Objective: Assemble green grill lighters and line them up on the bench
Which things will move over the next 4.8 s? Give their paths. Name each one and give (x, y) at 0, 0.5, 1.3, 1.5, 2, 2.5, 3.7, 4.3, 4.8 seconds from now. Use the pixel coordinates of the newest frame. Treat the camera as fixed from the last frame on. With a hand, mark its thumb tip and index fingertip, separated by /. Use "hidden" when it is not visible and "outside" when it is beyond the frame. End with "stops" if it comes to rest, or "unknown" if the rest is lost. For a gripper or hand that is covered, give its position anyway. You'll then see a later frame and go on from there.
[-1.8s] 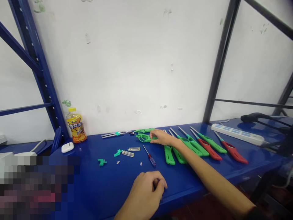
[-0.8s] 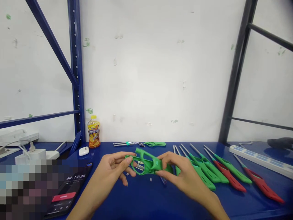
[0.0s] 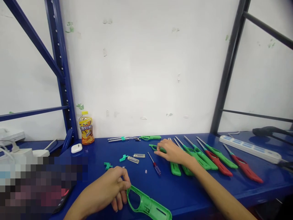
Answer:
green lighter casing half, hollow base shell: (149, 206) (150, 197) (148, 196) (148, 196) (148, 196) (148, 196) (148, 196) (148, 196) (148, 192)
metal nozzle tube with teal collar and wires: (123, 139) (123, 139) (124, 142) (125, 143) (126, 154) (138, 174) (118, 176) (117, 188) (119, 184)
left hand: (135, 183)/(130, 186) (130, 191)/(126, 193) (109, 188)/(123, 179) (108, 187)/(124, 177) (129, 158)/(133, 145) (140, 177)/(145, 182) (128, 176)/(127, 179) (121, 191)/(124, 193) (124, 185)/(126, 187)
right hand: (156, 153)/(159, 154) (147, 158)/(153, 163) unknown

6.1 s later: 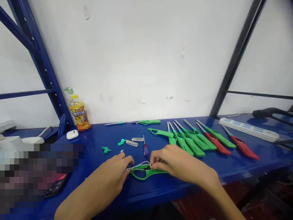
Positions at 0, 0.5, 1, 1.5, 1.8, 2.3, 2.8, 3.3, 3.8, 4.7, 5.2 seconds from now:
metal nozzle tube with teal collar and wires: (124, 170) (120, 174) (120, 174) (120, 175) (123, 171) (120, 172) (121, 171) (120, 173) (113, 175) (114, 173) (116, 174)
teal plastic trigger: (106, 150) (106, 150) (106, 150) (106, 150) (106, 150) (106, 150) (106, 150) (106, 150) (108, 150) (128, 157) (141, 172)
left hand: (129, 169)/(134, 170) (137, 167)/(139, 172) (137, 163)/(137, 172) (138, 165)/(138, 172) (126, 167)/(130, 166) (123, 172)/(124, 177) (121, 171)/(125, 175) (119, 171)/(124, 175) (107, 150)/(112, 148) (124, 155)/(128, 156) (134, 170)/(135, 175)

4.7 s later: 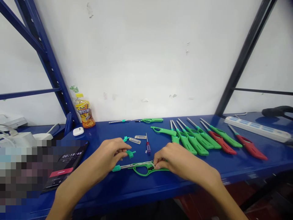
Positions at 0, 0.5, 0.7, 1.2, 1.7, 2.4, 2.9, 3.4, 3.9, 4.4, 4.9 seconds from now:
green lighter casing half, hollow base shell: (150, 169) (151, 170) (151, 170) (152, 170) (151, 170) (153, 169) (154, 170) (155, 169) stops
metal nozzle tube with teal collar and wires: (117, 168) (119, 169) (119, 169) (120, 168) (119, 170) (122, 166) stops
teal plastic trigger: (130, 153) (144, 168) (146, 167) (148, 166) (148, 167) stops
left hand: (127, 151)/(131, 152) (137, 165)/(138, 170) (139, 165)/(139, 170) (140, 164)/(140, 171) (141, 163)/(140, 171) (138, 159)/(144, 168) (138, 160)/(144, 170) (147, 167)/(144, 172) stops
right hand: (154, 167)/(155, 170) (156, 165)/(157, 169) (157, 165)/(157, 169) (157, 165)/(158, 169) (158, 164)/(157, 168) (158, 166)/(158, 167) (157, 168)/(158, 169) (163, 167)/(165, 172) (164, 165)/(162, 171) (162, 166)/(161, 173) (164, 165)/(162, 172)

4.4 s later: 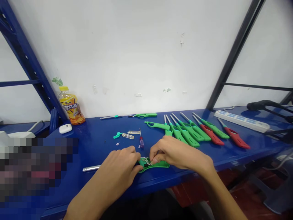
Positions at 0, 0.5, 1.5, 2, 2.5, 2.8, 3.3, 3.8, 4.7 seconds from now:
left hand: (139, 164)/(137, 167) (139, 164)/(137, 168) (138, 165)/(137, 168) (138, 164)/(138, 168) (138, 165)/(139, 168) (138, 164)/(140, 167) (137, 164)/(140, 166) (134, 162)/(139, 167) (123, 158)/(127, 164)
right hand: (154, 160)/(153, 167) (157, 159)/(154, 166) (154, 161)/(152, 167) (156, 177)/(148, 167) (151, 163)/(149, 167) (151, 162)/(150, 167) (150, 163)/(148, 167) (152, 162)/(147, 166) (153, 163)/(149, 165)

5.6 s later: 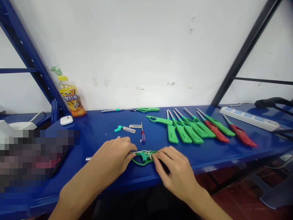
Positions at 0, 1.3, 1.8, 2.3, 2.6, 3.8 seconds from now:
right hand: (156, 157)/(152, 160) (156, 157)/(153, 160) (156, 157)/(153, 161) (151, 149)/(147, 151) (151, 153)/(149, 155) (147, 149)/(145, 153)

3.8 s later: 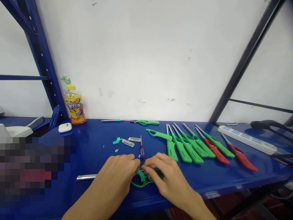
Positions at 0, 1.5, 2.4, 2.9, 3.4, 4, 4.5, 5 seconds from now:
small clear fuel canister: (128, 143) (128, 143) (126, 144) (127, 141) (127, 142) (139, 148) (138, 151) (138, 151)
tiny metal valve lever: (117, 150) (117, 150) (117, 150) (117, 151) (116, 152) (123, 150) (129, 146) (130, 147)
left hand: (129, 167)/(133, 175) (102, 145)/(106, 143) (113, 152)/(116, 151) (113, 151)/(114, 156) (112, 154)/(114, 157) (121, 151)/(118, 159) (126, 147)/(125, 151) (125, 148)/(126, 151)
right hand: (146, 167)/(143, 171) (147, 166)/(144, 169) (123, 144)/(128, 142) (124, 140)/(129, 140) (125, 142)/(128, 142) (136, 148)/(138, 150) (135, 150)/(136, 152) (135, 150)/(136, 152)

